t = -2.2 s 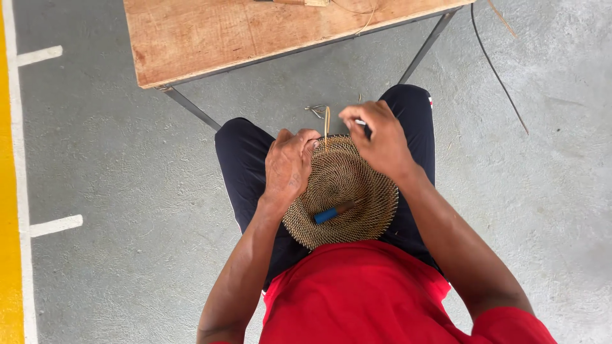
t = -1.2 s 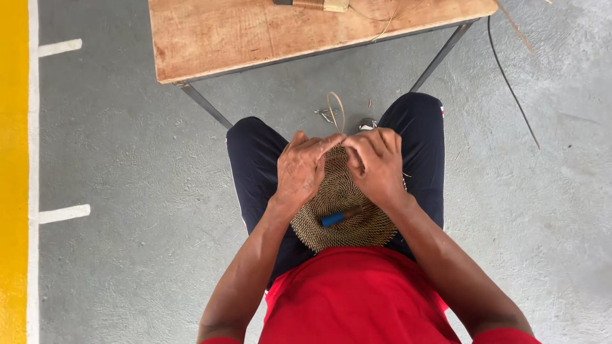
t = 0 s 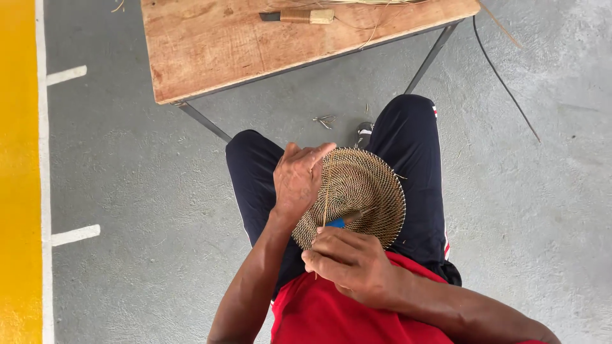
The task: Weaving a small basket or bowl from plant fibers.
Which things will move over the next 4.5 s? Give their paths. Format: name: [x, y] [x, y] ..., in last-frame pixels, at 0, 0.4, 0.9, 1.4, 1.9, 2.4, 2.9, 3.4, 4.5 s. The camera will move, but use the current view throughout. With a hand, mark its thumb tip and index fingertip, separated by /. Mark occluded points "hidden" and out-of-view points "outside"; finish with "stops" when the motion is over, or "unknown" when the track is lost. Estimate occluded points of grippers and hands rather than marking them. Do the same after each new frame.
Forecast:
thin tan weaving strand: [326, 204] [332, 173] [352, 148] [352, 151] [342, 142] [347, 139] [348, 139] [353, 139] [342, 139]
right hand: [312, 261]/[306, 252] [350, 150]/[348, 142] [347, 137]/[342, 132] [346, 140]/[338, 138] [339, 147]/[339, 153] [338, 147]/[339, 152] [337, 147]/[341, 155] [342, 150]/[341, 153] [343, 177]/[343, 173]

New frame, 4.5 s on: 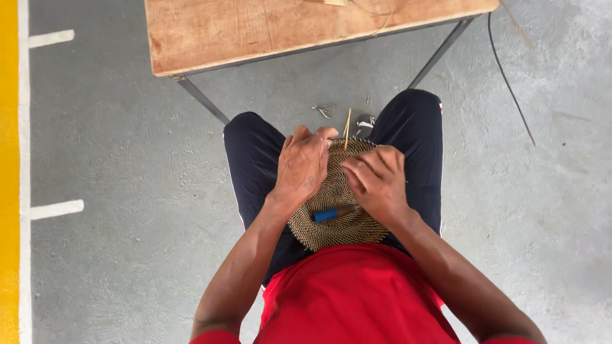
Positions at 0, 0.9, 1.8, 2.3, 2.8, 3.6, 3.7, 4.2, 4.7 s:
thin tan weaving strand: [347, 128] [347, 113] [341, 166] [338, 190] [331, 208] [331, 208] [331, 208] [393, 117] [353, 145]
left hand: [327, 143]/[333, 131] [331, 147]/[329, 143] [335, 148]/[328, 146] [337, 149]/[331, 146] [322, 152]/[323, 130] [322, 158]/[318, 149] [325, 153]/[318, 146] [326, 148]/[327, 143] [322, 153]/[324, 146]
right hand: [348, 167]/[348, 164] [343, 151]/[346, 144] [331, 207]/[324, 201] [313, 247]/[310, 240] [360, 144]/[362, 126] [358, 149]/[360, 139] [355, 151]/[358, 138] [409, 94]/[423, 82] [357, 128]/[355, 119]

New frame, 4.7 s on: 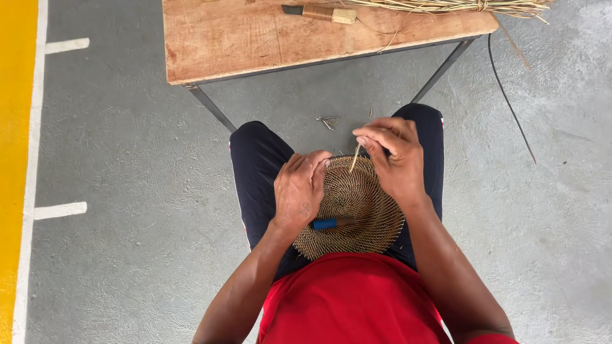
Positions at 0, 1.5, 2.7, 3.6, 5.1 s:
thin tan weaving strand: [356, 156] [353, 174] [359, 174] [361, 135] [354, 154]
left hand: [326, 162]/[327, 155] [319, 163]/[313, 159] [320, 170]/[313, 166] [330, 158]/[331, 154] [325, 159]/[327, 145]
right hand: [360, 139]/[358, 130] [343, 154]/[352, 150] [333, 163]/[344, 146] [342, 164]/[346, 157] [352, 141]/[352, 134]

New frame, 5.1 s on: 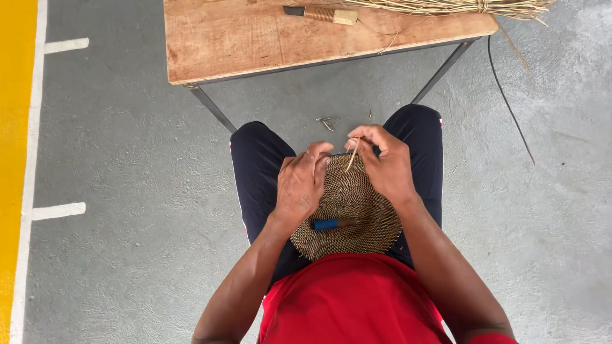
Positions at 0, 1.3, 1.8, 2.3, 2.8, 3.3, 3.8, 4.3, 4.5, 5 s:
thin tan weaving strand: [353, 154] [350, 154] [333, 186] [348, 163] [352, 156] [353, 153] [348, 152] [337, 159] [337, 177] [347, 164]
left hand: [324, 160]/[326, 145] [326, 158]/[331, 149] [331, 156]/[325, 158] [321, 167]/[338, 151] [323, 161]/[326, 148] [324, 161]/[327, 149] [322, 164]/[334, 148] [326, 155]/[323, 154] [328, 154]/[323, 156] [320, 165]/[334, 150]
right hand: [351, 142]/[351, 134] [346, 163]/[345, 157] [328, 228]/[324, 224] [359, 141]/[355, 132] [348, 141]/[345, 138] [346, 145]/[340, 145] [347, 154]/[345, 128] [339, 185]/[334, 183] [341, 214]/[334, 210] [361, 145]/[358, 137]

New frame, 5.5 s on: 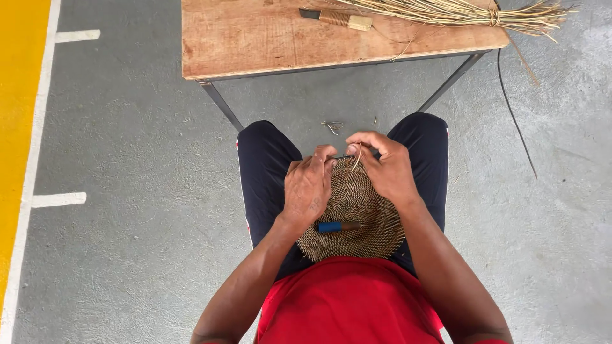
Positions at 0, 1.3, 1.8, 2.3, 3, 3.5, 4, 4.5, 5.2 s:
thin tan weaving strand: [358, 157] [352, 156] [355, 154] [341, 176] [363, 154] [360, 157] [360, 154] stops
right hand: [352, 146]/[349, 139] [349, 152]/[345, 153] [343, 168]/[345, 164] [348, 212]/[337, 209] [359, 146]/[360, 135] [355, 148]/[354, 145] [353, 149]/[349, 150] [350, 154]/[348, 156] [344, 164]/[348, 156]

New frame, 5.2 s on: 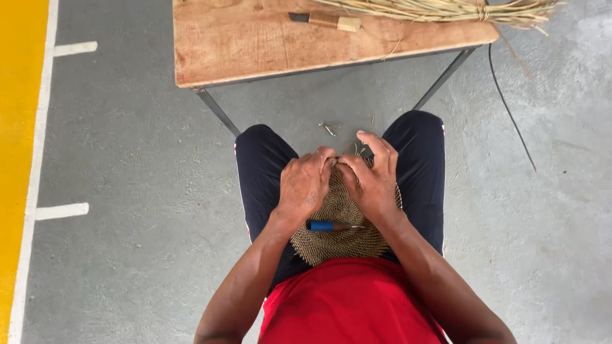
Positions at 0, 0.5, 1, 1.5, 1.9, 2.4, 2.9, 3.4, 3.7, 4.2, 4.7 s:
thin tan weaving strand: [357, 151] [339, 167] [340, 178] [351, 185] [351, 185] [351, 185] [351, 185] [368, 146] [361, 144] [365, 151] [365, 154]
left hand: [329, 160]/[330, 154] [333, 161]/[329, 159] [330, 162]/[324, 160] [334, 160]/[333, 153] [336, 163]/[334, 156] [338, 166]/[335, 158] [339, 164]/[334, 158] stops
right hand: [341, 165]/[344, 157] [347, 199]/[340, 199] [341, 206]/[343, 198] [388, 176]/[394, 163] [384, 170]/[391, 155] [361, 159]/[366, 156] [361, 164]/[365, 154] [363, 149]/[366, 144] [364, 140]/[361, 131] [361, 145]/[359, 141] [359, 151]/[358, 146]

